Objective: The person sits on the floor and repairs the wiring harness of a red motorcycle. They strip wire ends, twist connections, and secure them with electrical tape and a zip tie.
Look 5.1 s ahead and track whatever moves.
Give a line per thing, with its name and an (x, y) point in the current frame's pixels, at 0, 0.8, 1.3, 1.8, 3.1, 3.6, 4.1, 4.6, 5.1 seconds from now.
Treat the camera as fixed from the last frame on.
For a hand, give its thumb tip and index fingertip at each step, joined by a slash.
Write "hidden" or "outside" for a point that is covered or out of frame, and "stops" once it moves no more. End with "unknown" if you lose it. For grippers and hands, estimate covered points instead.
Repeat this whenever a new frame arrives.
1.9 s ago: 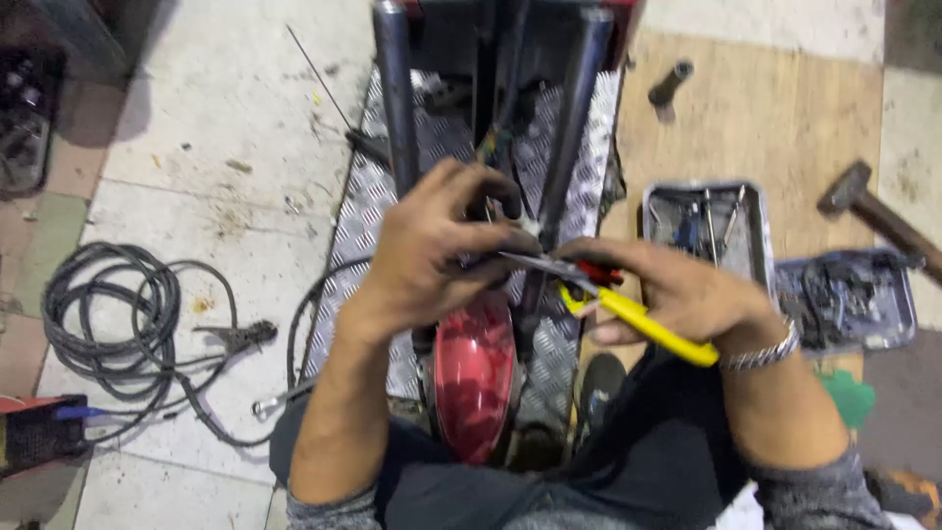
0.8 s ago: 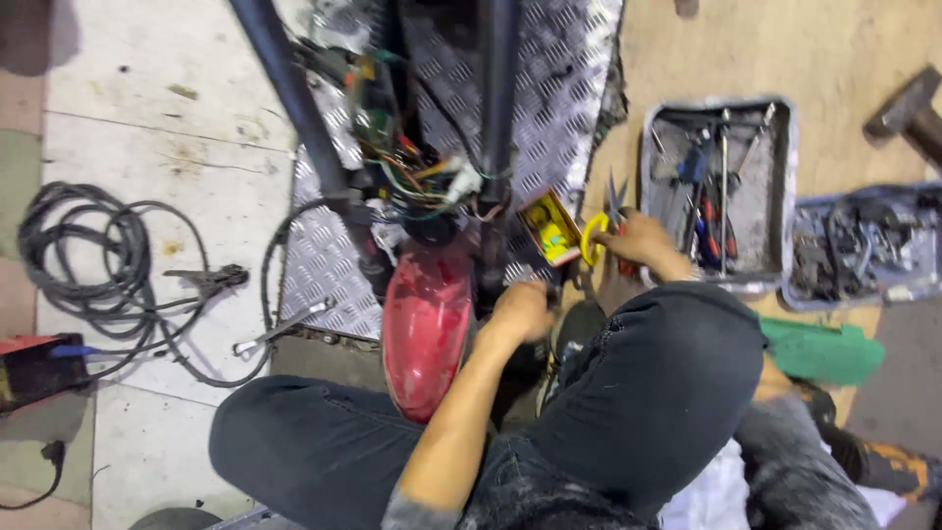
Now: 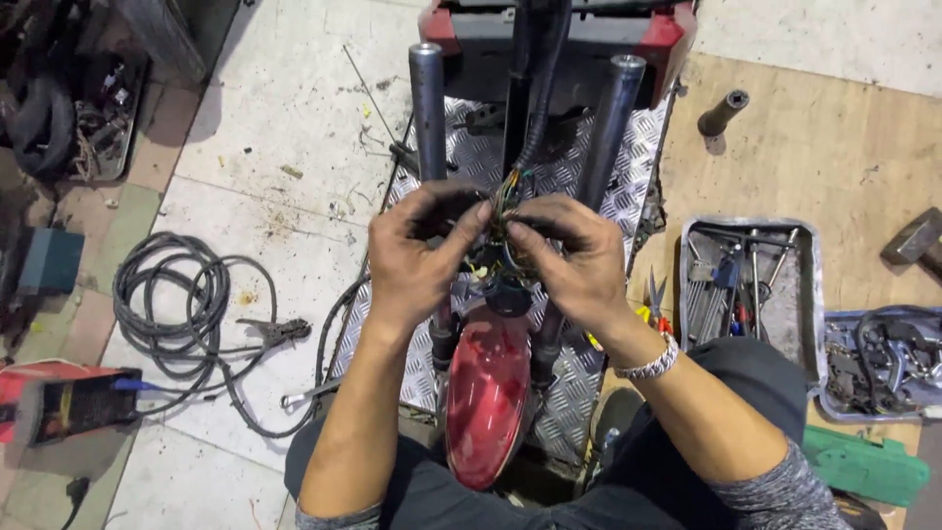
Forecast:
multicolored wiring harness: (500, 221) (496, 226) (498, 225) (486, 224) (493, 227) (471, 230) (486, 233) (499, 237) (496, 246)
left hand: (495, 213)/(486, 194) (495, 219)/(489, 205) (488, 230)/(488, 223) (472, 205)/(469, 193) (486, 249)/(489, 244) (446, 220)/(444, 216) (468, 249)/(453, 201) (470, 250)/(469, 224) (467, 252)/(466, 220)
right hand: (507, 223)/(507, 217) (499, 217)/(501, 210) (498, 218)/(499, 214) (486, 216)/(484, 211) (490, 223)/(488, 224) (477, 232)/(476, 211) (487, 210)/(481, 208) (487, 221)/(491, 213) (490, 263)/(488, 254)

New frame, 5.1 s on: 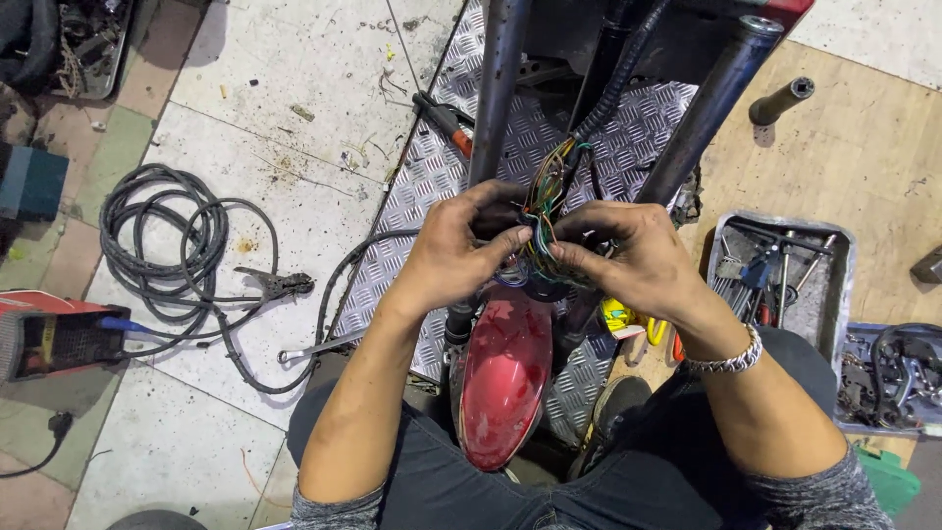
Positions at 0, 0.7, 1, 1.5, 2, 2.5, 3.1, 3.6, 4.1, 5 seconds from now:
multicolored wiring harness: (542, 224) (547, 224) (549, 224) (549, 223) (546, 221) (554, 217) (541, 213) (546, 207) (561, 196) (557, 197)
left hand: (527, 230)/(530, 194) (531, 234)/(533, 196) (532, 234)/(527, 198) (546, 226)/(536, 224) (529, 244)/(524, 212) (540, 268)/(537, 257) (510, 202)/(510, 179) (541, 234)/(551, 224) (529, 204)/(547, 196) (528, 205)/(537, 200)
right hand: (551, 246)/(550, 235) (553, 251)/(551, 230) (559, 242)/(552, 235) (553, 243)/(546, 228) (555, 227)/(560, 215) (553, 206)/(558, 197) (550, 207)/(541, 193) (540, 204)/(523, 194) (544, 205)/(523, 206) (547, 200)/(535, 187)

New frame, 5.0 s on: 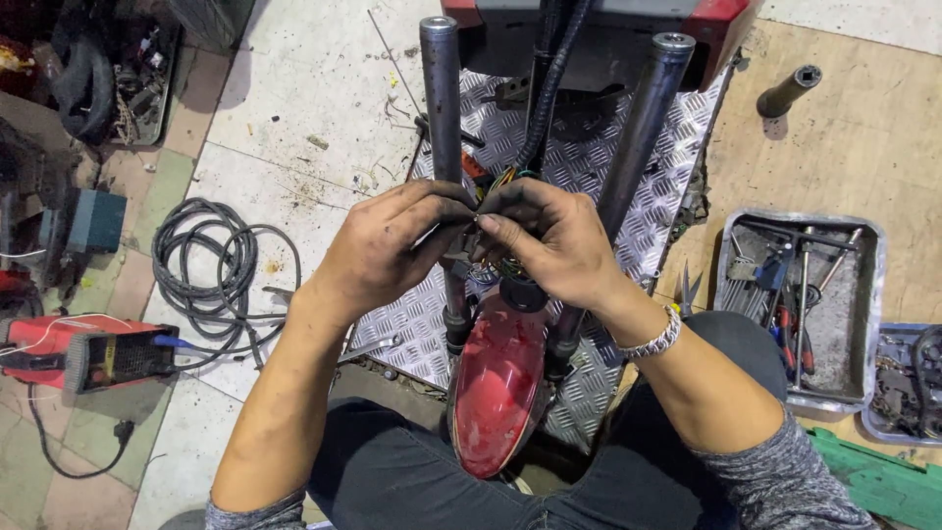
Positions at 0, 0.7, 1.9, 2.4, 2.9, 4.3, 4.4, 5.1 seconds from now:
multicolored wiring harness: (493, 213) (496, 210) (498, 222) (504, 222) (506, 223) (530, 235) (533, 231) (518, 229)
left hand: (464, 223)/(469, 218) (473, 224)/(476, 214) (464, 252)/(454, 209) (474, 257)/(479, 216) (464, 261)/(481, 234) (566, 167)/(556, 164) (541, 197)/(546, 177) (505, 238)/(506, 224)
right hand: (485, 217)/(477, 205) (480, 213)/(470, 209) (483, 252)/(478, 230) (501, 239)/(486, 230) (493, 240)/(487, 232) (531, 247)/(535, 237) (537, 246)/(541, 233) (517, 228)/(517, 227)

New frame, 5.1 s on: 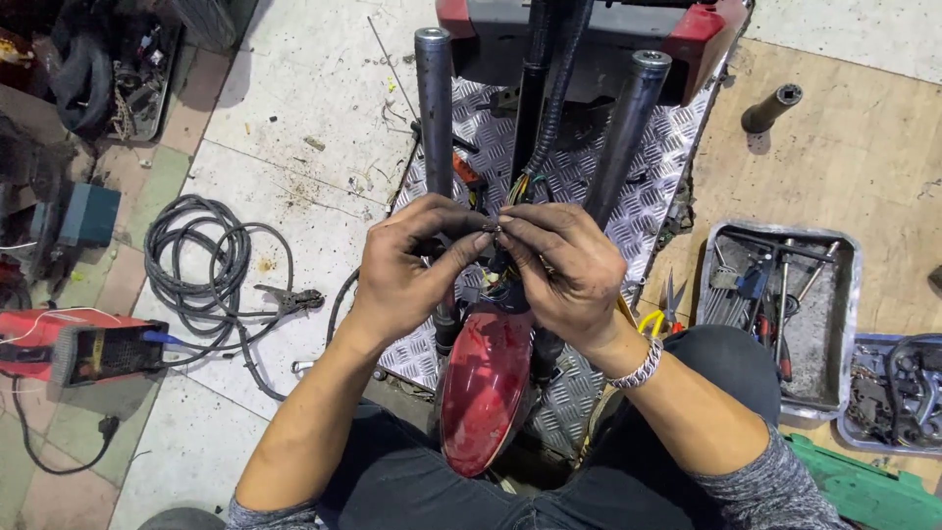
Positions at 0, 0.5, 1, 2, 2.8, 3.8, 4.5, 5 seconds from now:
multicolored wiring harness: (502, 228) (504, 224) (508, 223) (504, 224) (500, 227) (501, 229) (520, 234) (554, 251)
left hand: (490, 237)/(490, 223) (474, 228)/(489, 211) (470, 246)/(494, 232) (471, 258)/(484, 230) (480, 235)/(481, 250) (483, 238)/(486, 235) (524, 316)/(490, 315) (618, 349)/(612, 337)
right hand: (501, 226)/(500, 225) (503, 228)/(501, 225) (503, 226)/(499, 223) (502, 234)/(497, 230) (495, 236)/(496, 234) (498, 237)/(498, 231) (511, 237)/(508, 225) (546, 244)/(541, 232)

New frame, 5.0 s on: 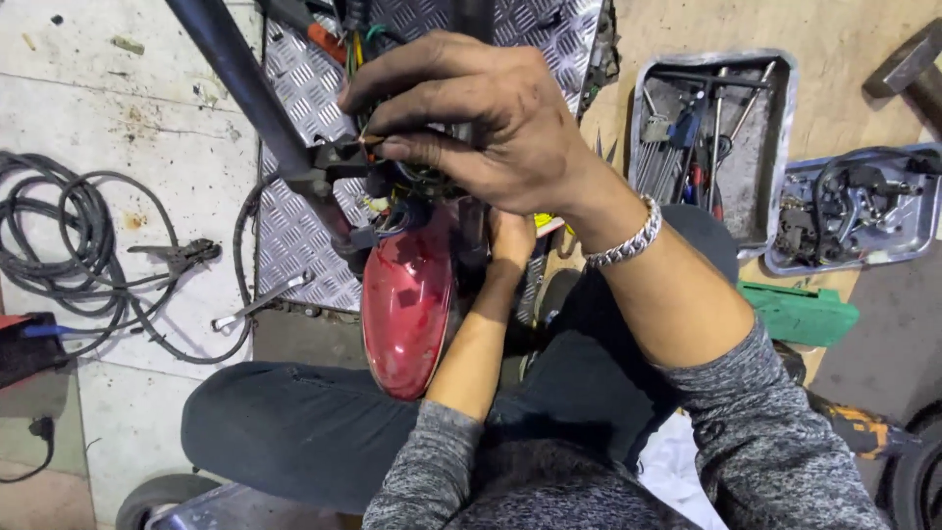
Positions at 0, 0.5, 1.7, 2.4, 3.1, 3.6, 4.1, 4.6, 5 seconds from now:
multicolored wiring harness: (390, 155) (378, 153) (314, 183) (309, 178) (309, 174) (314, 170) (325, 164) (318, 147) (308, 140)
yellow heat-shrink tube: hidden hidden (232, 175) (229, 179) (232, 179) (246, 181) (276, 177) (245, 161) (232, 149)
left hand: (552, 232)/(545, 221) (554, 210)/(545, 196) (201, 182)/(198, 153) (211, 181)/(182, 156) (220, 183)/(180, 161) (246, 184)/(198, 162) (295, 178)/(237, 166) (298, 158)/(272, 145) (274, 156)/(265, 133)
right hand: (373, 147)/(363, 129) (363, 152)/(353, 135) (303, 186)/(301, 186) (290, 181)/(290, 177) (289, 178)/(284, 178) (293, 173)/(283, 170) (310, 175)/(281, 118) (314, 160)/(307, 149) (302, 148)/(293, 140)

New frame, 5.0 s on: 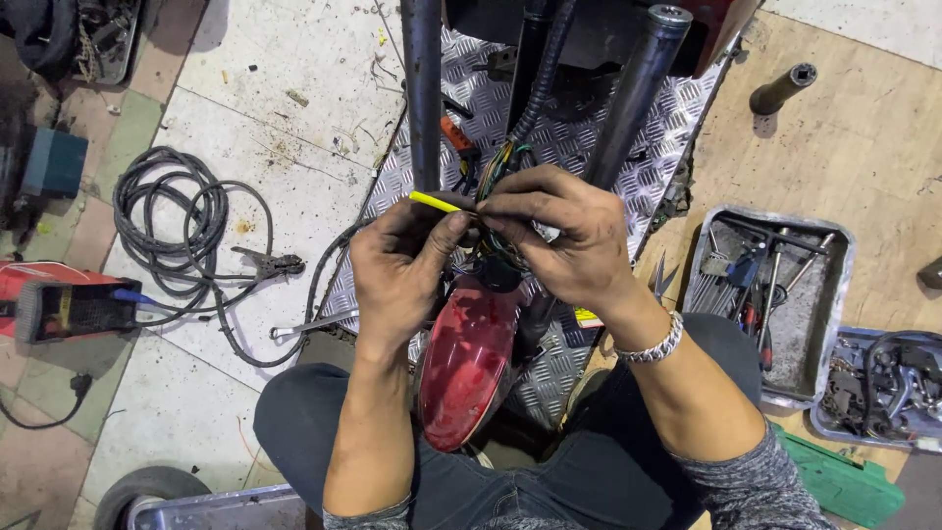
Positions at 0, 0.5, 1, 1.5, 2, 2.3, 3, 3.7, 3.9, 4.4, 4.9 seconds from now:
multicolored wiring harness: (495, 211) (485, 206) (483, 208) (486, 206) (485, 205) (481, 193) stops
yellow heat-shrink tube: (436, 203) (431, 203) (439, 212) (441, 208) (448, 208) (440, 202) (445, 205) (443, 209) (443, 210) (456, 208) (453, 207)
left hand: (463, 215)/(461, 198) (456, 211)/(448, 189) (469, 214)/(457, 199) (446, 215)/(435, 195) (452, 210)/(451, 202) (442, 202)/(443, 192) (450, 210)/(449, 193) (458, 221)/(462, 214) (462, 222)/(466, 211) (452, 217)/(456, 211) (424, 208)/(427, 190)
right hand: (488, 215)/(485, 208) (473, 218)/(472, 208) (478, 212)/(475, 200) (476, 215)/(469, 208) (473, 215)/(476, 197) (475, 205)/(464, 181) (494, 207)/(478, 205) (482, 204)/(476, 205) (482, 204)/(475, 196) stops

